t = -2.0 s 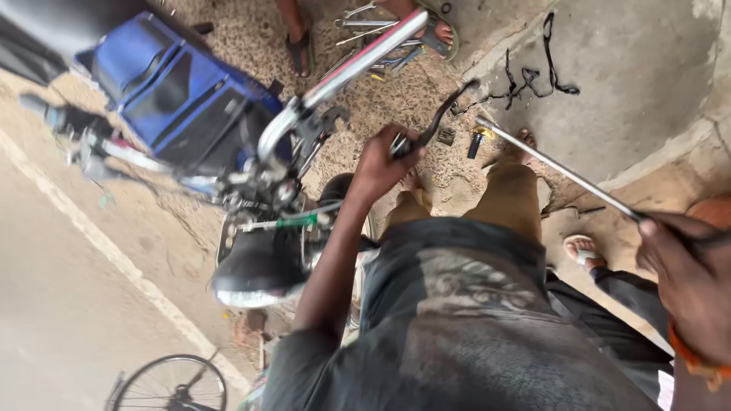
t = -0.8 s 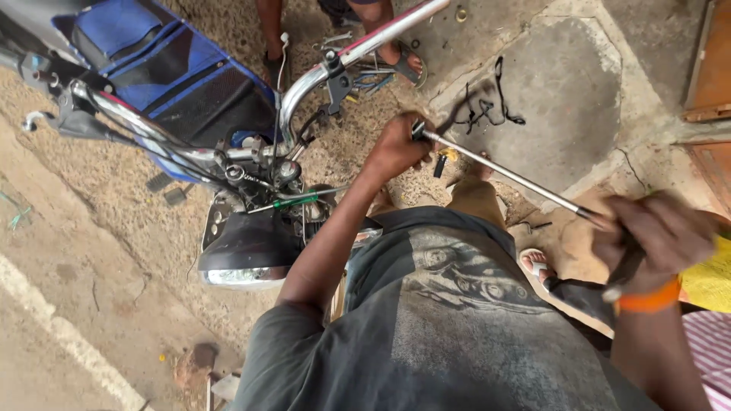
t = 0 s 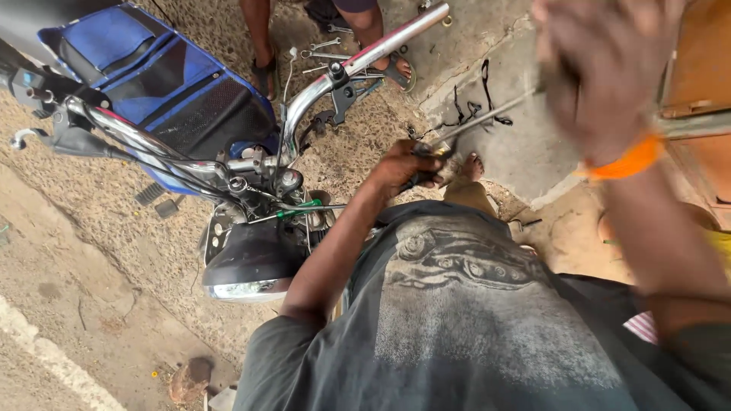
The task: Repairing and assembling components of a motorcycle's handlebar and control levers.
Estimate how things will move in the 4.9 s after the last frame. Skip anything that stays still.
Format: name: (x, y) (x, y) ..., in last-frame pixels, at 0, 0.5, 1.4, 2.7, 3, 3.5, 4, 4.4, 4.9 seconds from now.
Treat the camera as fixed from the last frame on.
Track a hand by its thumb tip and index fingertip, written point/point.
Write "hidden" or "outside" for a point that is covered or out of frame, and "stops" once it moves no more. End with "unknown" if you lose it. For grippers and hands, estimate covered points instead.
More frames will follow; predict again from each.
T-handle socket wrench: (514, 103) (506, 102) (479, 131) (493, 126) (555, 129) (629, 115) (372, 184) (203, 229) (212, 228)
black ball-ended control lever: (440, 154) (445, 155) (453, 155) (457, 171) (452, 170) hidden hidden hidden hidden
broken grey-black lever bracket: (425, 151) (421, 154) (425, 153) (429, 166) (427, 166) hidden hidden hidden hidden
left hand: (437, 164)/(434, 156) (434, 166)/(431, 160) (434, 158)/(434, 155) (439, 174)/(443, 162) (441, 172)/(444, 163) (439, 170)/(444, 160) (467, 181)/(462, 183) (468, 163)/(464, 143) (464, 166)/(468, 157)
right hand: outside/(619, 6) (596, 24)/(561, 32) (610, 109)/(551, 100) (572, 46)/(538, 100) (706, 74)/(662, 111) (668, 136)/(633, 121) unknown

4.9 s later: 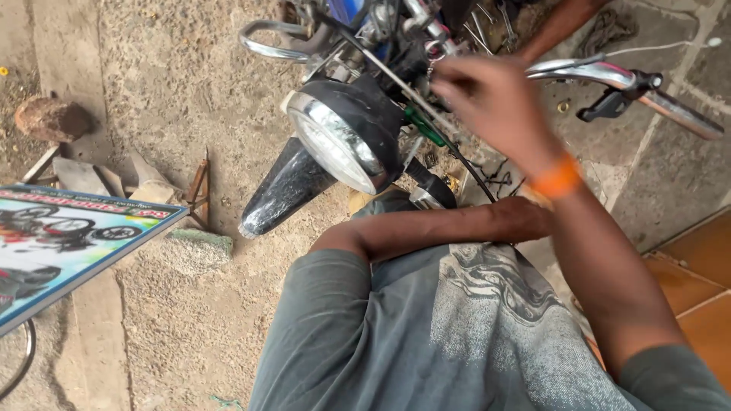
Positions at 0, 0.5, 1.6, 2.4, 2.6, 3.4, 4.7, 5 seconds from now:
black ball-ended control lever: hidden hidden hidden (598, 244) (618, 236) (622, 221) (601, 218) (606, 222)
broken grey-black lever bracket: hidden hidden hidden (605, 209) (618, 203) (654, 182) (645, 172) (646, 172)
black control cable with rubber boot: hidden hidden hidden (569, 204) (569, 202) (601, 200) (596, 180) (587, 177)
left hand: (536, 231)/(544, 227) (556, 224)/(556, 214) (567, 206)/(579, 192) (583, 232)/(562, 205) (562, 218)/(575, 189) (632, 202)/(617, 187) (614, 193)/(613, 171) (604, 192)/(620, 168)
right hand: (439, 92)/(439, 71) (590, 212)/(594, 206) (554, 237)/(553, 227) (596, 247)/(610, 237) (606, 241)/(623, 234) (614, 217)/(620, 217) (628, 203)/(608, 199) (633, 204)/(616, 203)

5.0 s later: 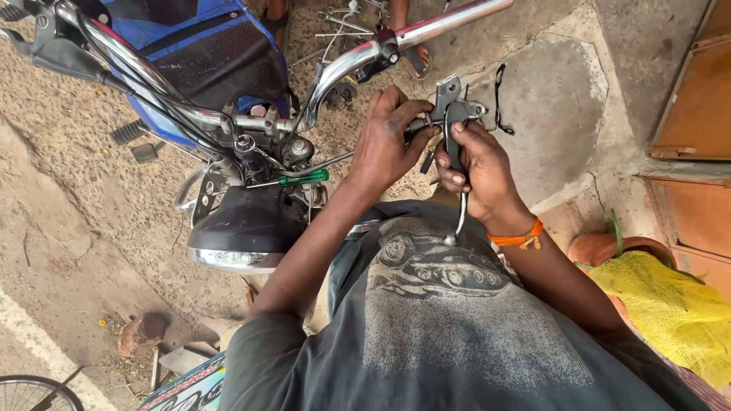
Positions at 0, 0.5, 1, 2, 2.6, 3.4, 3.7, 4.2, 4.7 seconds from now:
black ball-ended control lever: (456, 154) (463, 143) (468, 137) (467, 138) (467, 125) (462, 131) (463, 140) (441, 141) (448, 131)
broken grey-black lever bracket: (447, 94) (440, 80) (438, 93) (444, 131) (445, 119) (439, 88) (436, 74) (499, 30) (423, 93)
metal cable adjuster screw: (425, 122) (424, 108) (423, 102) (429, 131) (429, 118) (427, 104) (425, 92) (476, 44) (450, 101)
black control cable with rubber boot: (409, 132) (408, 116) (406, 136) hidden (416, 152) (415, 141) (415, 146) (416, 155) (409, 133)
left hand: (433, 132)/(426, 107) (426, 114)/(412, 93) (419, 111)/(408, 111) (430, 140)/(421, 123) (420, 120)/(407, 130) (422, 111)/(411, 118) (420, 99)/(409, 105) (458, 47)/(462, 72) (400, 118)/(389, 126)
right hand: (461, 124)/(450, 133) (460, 102)/(451, 117) (462, 96)/(451, 105) (439, 140)/(437, 122) (435, 132)/(430, 106) (455, 122)/(452, 126) (455, 125)/(453, 134) (432, 149)/(433, 146) (443, 138)/(439, 140)

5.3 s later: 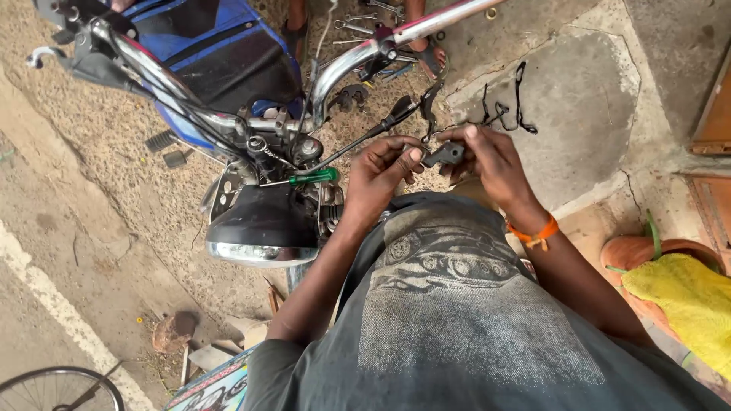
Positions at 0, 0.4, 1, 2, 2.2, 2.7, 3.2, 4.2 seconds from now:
broken grey-black lever bracket: (447, 154) (461, 174) (514, 211) (483, 243) (476, 248) (488, 243) (502, 244) hidden
metal cable adjuster screw: (424, 158) (436, 164) (500, 200) (458, 229) (459, 236) (465, 223) (466, 219) (461, 210)
left hand: (415, 155)/(418, 147) (432, 148)/(433, 169) (512, 182)/(474, 212) (464, 210)/(444, 228) (469, 218)/(450, 233) (463, 205)/(459, 217) (472, 199)/(459, 219) (465, 194)/(442, 223)
right hand: (463, 136)/(446, 133) (456, 194)/(459, 181) (516, 216)/(507, 211) (498, 260)/(496, 232) (472, 262)/(471, 241) (482, 252)/(482, 232) (495, 249)/(499, 229) (491, 184)/(495, 181)

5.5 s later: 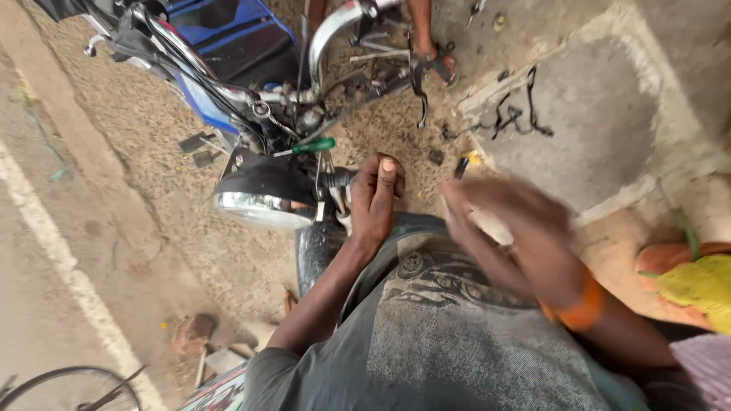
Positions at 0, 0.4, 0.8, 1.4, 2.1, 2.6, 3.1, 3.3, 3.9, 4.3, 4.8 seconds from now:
metal cable adjuster screw: hidden (376, 143) (352, 110) (355, 91) (358, 69) (360, 74) (366, 75) (361, 64) (350, 45) (356, 36) (364, 39)
black lever perch with mirror mount: (363, 2) (363, 2) (363, 2) (363, 2) (363, 2) (363, 2) (363, 2) outside (373, 10) (367, 9) (371, 15)
left hand: (389, 163)/(400, 183) (374, 144)/(376, 142) (333, 95)/(357, 102) (340, 68)/(352, 75) (352, 71)/(349, 67) (352, 72)/(350, 70) (357, 71)/(353, 66) (357, 67)/(350, 59) (347, 54)/(341, 45) (352, 48)/(347, 35) (352, 45)/(355, 37)
right hand: (450, 226)/(447, 197) (374, 151)/(376, 135) (363, 120)/(360, 96) (466, 56)/(469, 46) (497, 137)/(495, 134) (509, 93)/(505, 90) (422, 40)/(418, 9) (392, 41)/(386, 11) (395, 9)/(389, 25) outside/(383, 10) (394, 0)/(380, 15)

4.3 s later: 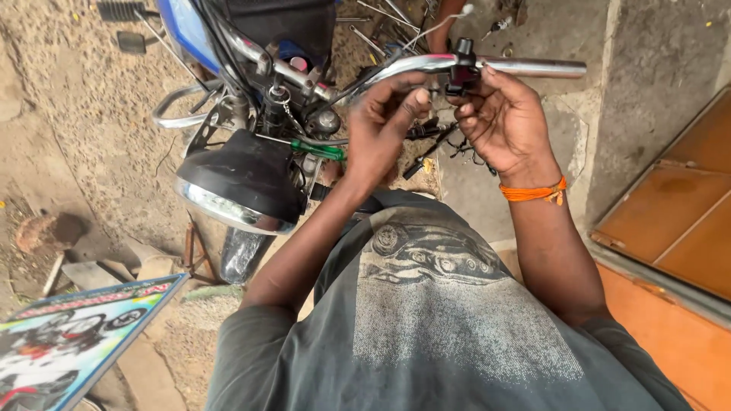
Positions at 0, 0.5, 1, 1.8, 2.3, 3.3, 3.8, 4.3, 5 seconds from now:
left hand: (422, 100)/(424, 81) (424, 97)/(429, 85) (438, 88)/(423, 106) (438, 92)/(433, 85) (411, 78)/(418, 80) (429, 90)/(433, 72) (424, 89)/(424, 62) (407, 77)/(409, 77) (439, 91)/(432, 82)
right hand: (492, 70)/(471, 73) (491, 81)/(467, 82) (492, 84)/(468, 90) (489, 106)/(466, 108) (495, 130)/(483, 134) (494, 129)/(486, 133) (484, 132)/(477, 137) (481, 139)/(473, 143) (483, 144)/(473, 148)

